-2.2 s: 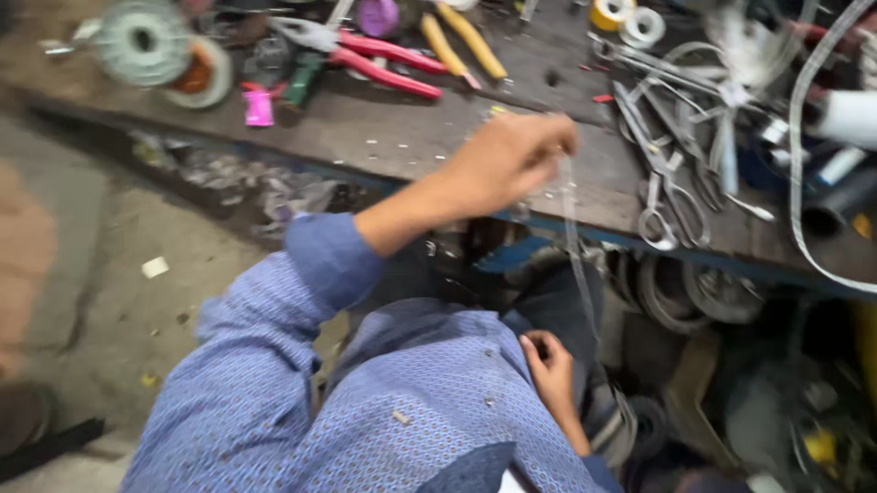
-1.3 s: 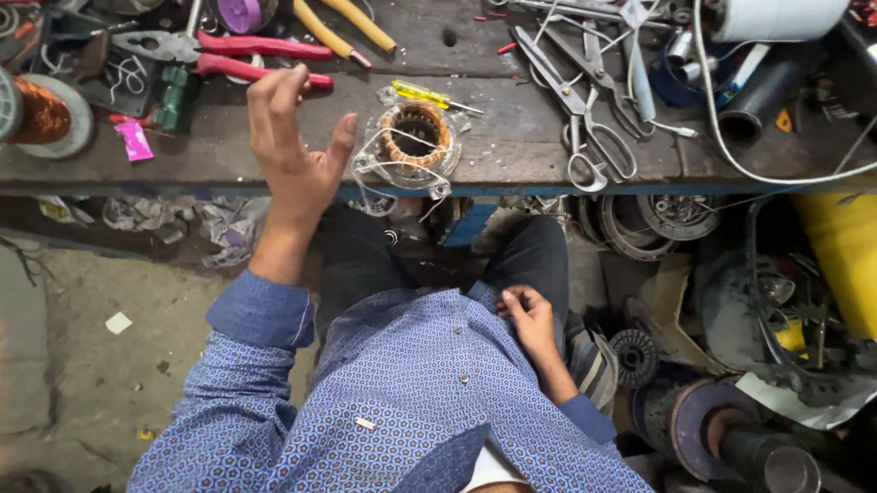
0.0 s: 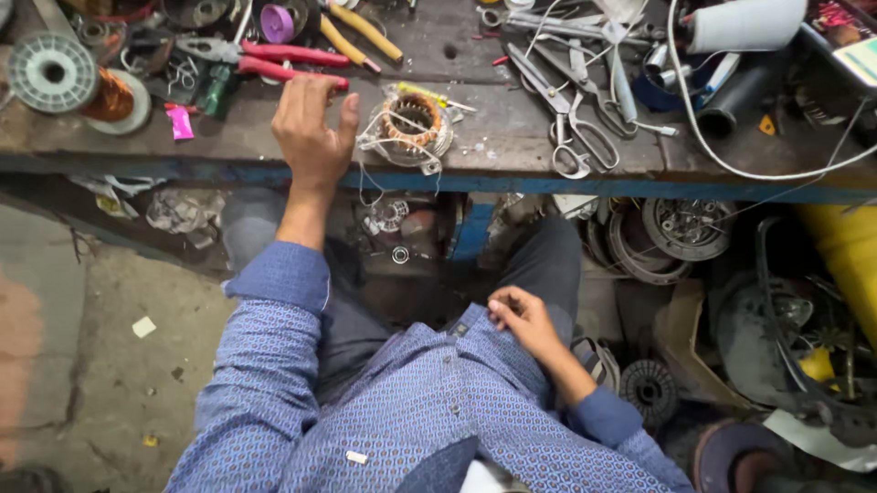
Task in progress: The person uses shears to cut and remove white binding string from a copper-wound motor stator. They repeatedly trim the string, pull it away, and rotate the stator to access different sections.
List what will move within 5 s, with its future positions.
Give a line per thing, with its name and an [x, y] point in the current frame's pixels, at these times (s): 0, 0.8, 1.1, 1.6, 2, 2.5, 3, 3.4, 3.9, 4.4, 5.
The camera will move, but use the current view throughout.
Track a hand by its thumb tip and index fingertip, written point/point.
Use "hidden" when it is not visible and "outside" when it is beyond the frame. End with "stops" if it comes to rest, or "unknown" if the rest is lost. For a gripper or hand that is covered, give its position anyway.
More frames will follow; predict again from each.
copper-wound motor stator: [410, 127] [384, 100] [387, 93] [398, 120] [406, 123] [401, 98] [399, 95] [400, 94] [401, 94] [402, 91] [397, 83]
large steel shears: [565, 114] [556, 84] [551, 63] [554, 95] [553, 139] [479, 225] [468, 219] [472, 220] [471, 220] [473, 221] [467, 216]
left hand: [354, 94]/[334, 88] [392, 55]/[368, 44] [401, 56]/[371, 43] [393, 69]/[376, 63] [393, 82]/[374, 72] [394, 78]/[376, 50] [390, 80]/[369, 43] [393, 80]/[372, 43] [392, 87]/[373, 45] [394, 85]/[373, 43] [386, 78]/[371, 31]
right hand: [493, 305]/[489, 302] [545, 142]/[552, 141] [555, 91]/[565, 74] [555, 141]/[568, 123] [574, 177]/[594, 173] [479, 285]/[495, 267] [476, 279]/[488, 256] [479, 280]/[493, 261] [476, 284]/[491, 259] stops

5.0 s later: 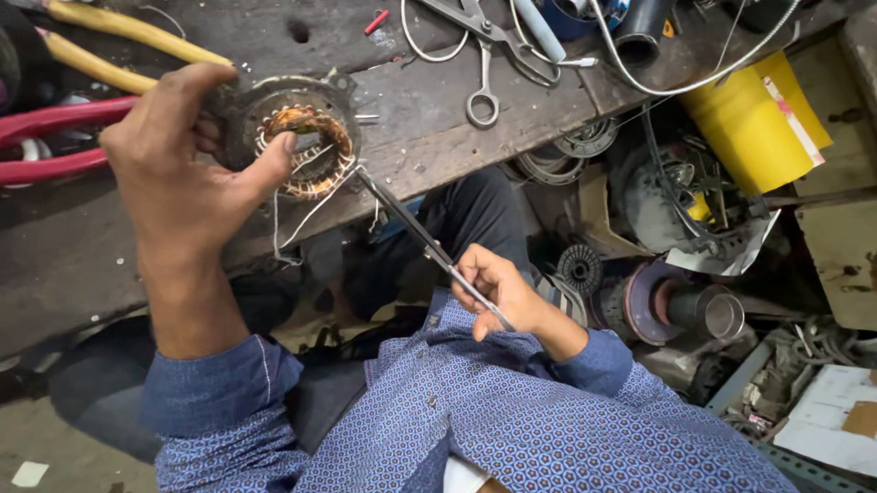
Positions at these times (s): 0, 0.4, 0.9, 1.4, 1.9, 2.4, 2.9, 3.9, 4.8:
copper-wound motor stator: [299, 142] [308, 141] [308, 147] [310, 156] [307, 147] [307, 154] [309, 157] [303, 161] [301, 143]
large steel shears: [434, 252] [433, 259] [440, 251] [440, 270] [438, 264] [442, 273] [440, 274] [453, 231] [448, 231]
left hand: [278, 139]/[227, 84] [286, 140]/[237, 80] [291, 143]/[243, 67] [292, 146]/[250, 75] [287, 140]/[246, 69] [293, 144]/[248, 81] [294, 149]/[249, 78] [279, 135]/[238, 79] [332, 173]/[325, 167]
right hand: [483, 337]/[472, 282] [477, 345]/[467, 287] [492, 335]/[468, 284] [504, 354]/[468, 297] [508, 350]/[467, 300] [509, 354]/[473, 305] [510, 351]/[470, 305] [478, 326]/[479, 272] [474, 326]/[472, 271]

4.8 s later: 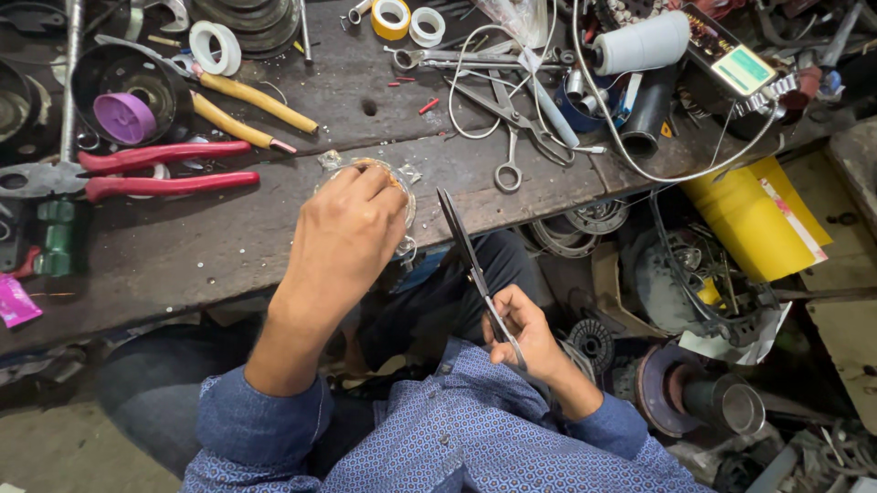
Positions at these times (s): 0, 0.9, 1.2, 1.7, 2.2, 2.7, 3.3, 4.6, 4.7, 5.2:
copper-wound motor stator: [378, 192] [380, 191] [376, 192] [381, 194] [370, 205] [370, 206] [361, 175] [363, 180] stops
large steel shears: [477, 275] [475, 277] [475, 277] [476, 278] [479, 289] [503, 266] [496, 274] [454, 303] stops
left hand: [400, 215]/[396, 210] [399, 219]/[396, 207] [397, 220]/[395, 209] [399, 222]/[396, 213] [364, 189]/[325, 151] [358, 179]/[321, 153] [349, 165]/[314, 108] [353, 169]/[318, 115] stops
right hand: [498, 360]/[495, 313] [501, 361]/[493, 315] [500, 361]/[492, 316] [500, 359]/[492, 315] [472, 363]/[498, 311] [486, 310]/[532, 274] [515, 348]/[497, 306] [503, 371]/[468, 335] stops

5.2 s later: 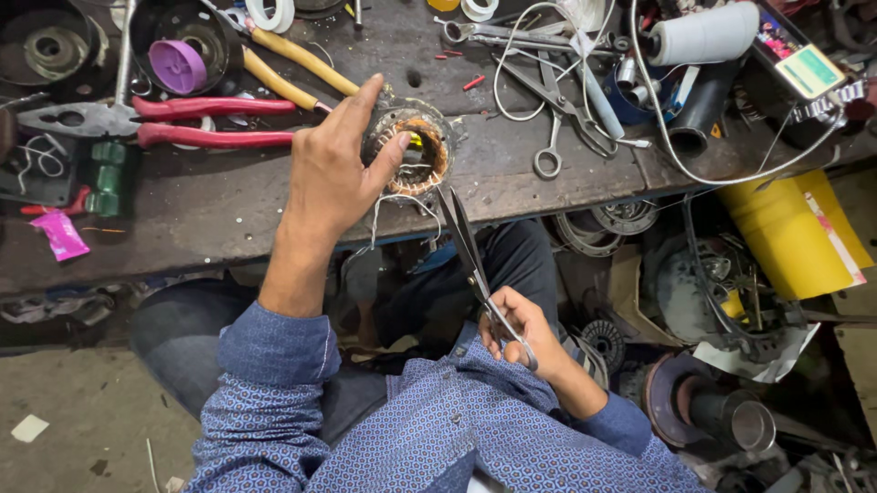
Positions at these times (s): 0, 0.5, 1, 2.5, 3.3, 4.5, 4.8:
copper-wound motor stator: [410, 149] [410, 147] [412, 146] [417, 156] [406, 158] [399, 162] [363, 146]
large steel shears: [478, 283] [475, 286] [469, 280] [468, 267] [464, 247] [605, 188] [870, 288]
white binding string: [397, 197] [397, 197] [397, 197] [397, 197] [404, 197] [491, 170] [441, 208]
left hand: [405, 135]/[375, 73] [401, 138]/[376, 77] [398, 136]/[373, 75] [402, 135]/[382, 80] [408, 150]/[373, 85] [403, 148]/[360, 93] [369, 134]/[329, 101]
right hand: [520, 357]/[490, 316] [550, 336]/[476, 318] [486, 362]/[477, 311] [538, 331]/[475, 302] [522, 321]/[453, 294] [672, 258]/[573, 243] [873, 319]/[789, 279]

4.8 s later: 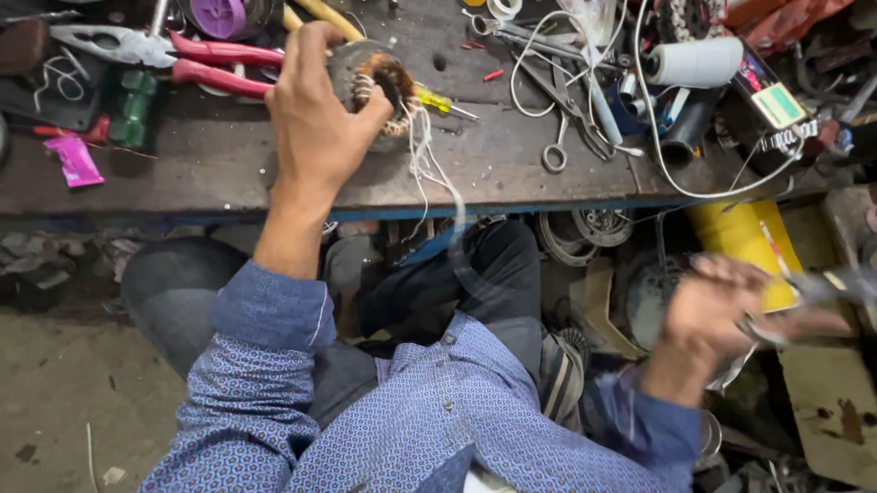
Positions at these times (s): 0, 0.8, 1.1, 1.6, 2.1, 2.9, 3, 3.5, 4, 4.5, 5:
copper-wound motor stator: [377, 89] [394, 102] [397, 110] [396, 103] [396, 103] [396, 103] [396, 103] [396, 103] [396, 103] [384, 112] [398, 87]
large steel shears: [811, 290] [604, 194] [562, 190] [544, 130] [536, 79] [536, 85] [536, 86] [546, 69] [529, 126] [491, 94] [491, 94]
white binding string: [436, 178] [418, 160] [418, 160] [402, 175] [397, 183] [340, 143] [363, 137] [370, 156] [352, 159] [352, 159] [374, 164]
left hand: [376, 86]/[340, 41] [387, 96]/[366, 63] [423, 124]/[430, 99] [422, 113]/[403, 92] [417, 118]/[397, 115] [292, 82]/outside [315, 106]/outside [327, 110]/[253, 14] [341, 60]/[311, 32] [369, 85]/[337, 81] [397, 88]/[361, 48]
right hand: [811, 318]/[744, 279] [614, 239]/[566, 240] [567, 237]/[530, 240] [531, 195]/[513, 183] [533, 152]/[507, 145] [535, 160]/[508, 150] [536, 160]/[509, 150] [527, 152]/[508, 134] [526, 161]/[538, 138] [477, 173]/[493, 147] [422, 171]/[425, 161]

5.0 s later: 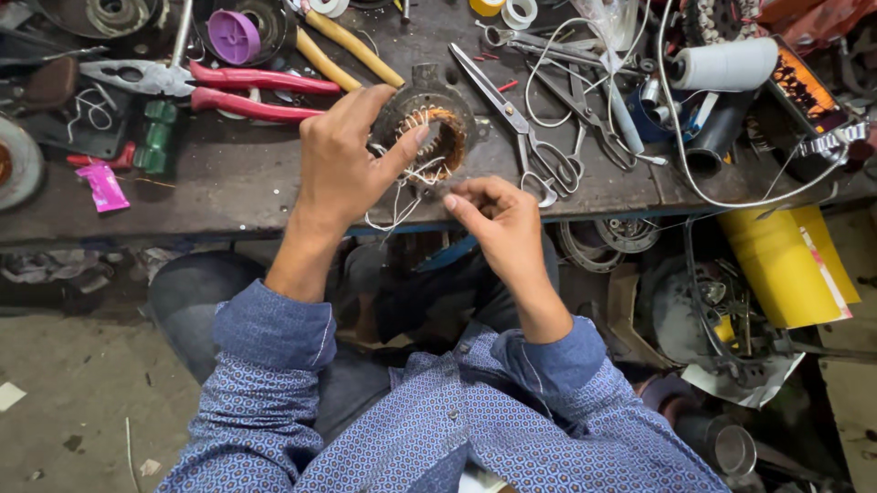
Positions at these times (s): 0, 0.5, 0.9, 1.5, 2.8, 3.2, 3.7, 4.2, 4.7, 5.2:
copper-wound motor stator: [426, 134] [435, 129] [426, 122] [420, 122] [423, 145] [421, 152] [427, 168] [435, 174] [441, 164] [441, 164]
white binding string: [404, 196] [425, 188] [466, 212] [510, 221] [484, 272] [447, 198] [430, 159] [462, 189] [459, 189] [449, 179]
left hand: [427, 129]/[395, 92] [430, 125]/[398, 89] [422, 118]/[391, 87] [421, 118]/[386, 88] [425, 130]/[390, 116] [422, 130]/[387, 124] [420, 135]/[394, 127] [439, 177]/[432, 162] [447, 193]/[441, 183] [437, 175]/[434, 166]
right hand: [450, 201]/[453, 192] [472, 181]/[472, 189] [528, 203]/[521, 209] [590, 278]/[581, 267] [533, 247]/[546, 244] [444, 222]/[453, 215] [463, 200]/[484, 127] [531, 171]/[539, 168] [549, 167]/[558, 176] [553, 167]/[561, 179]

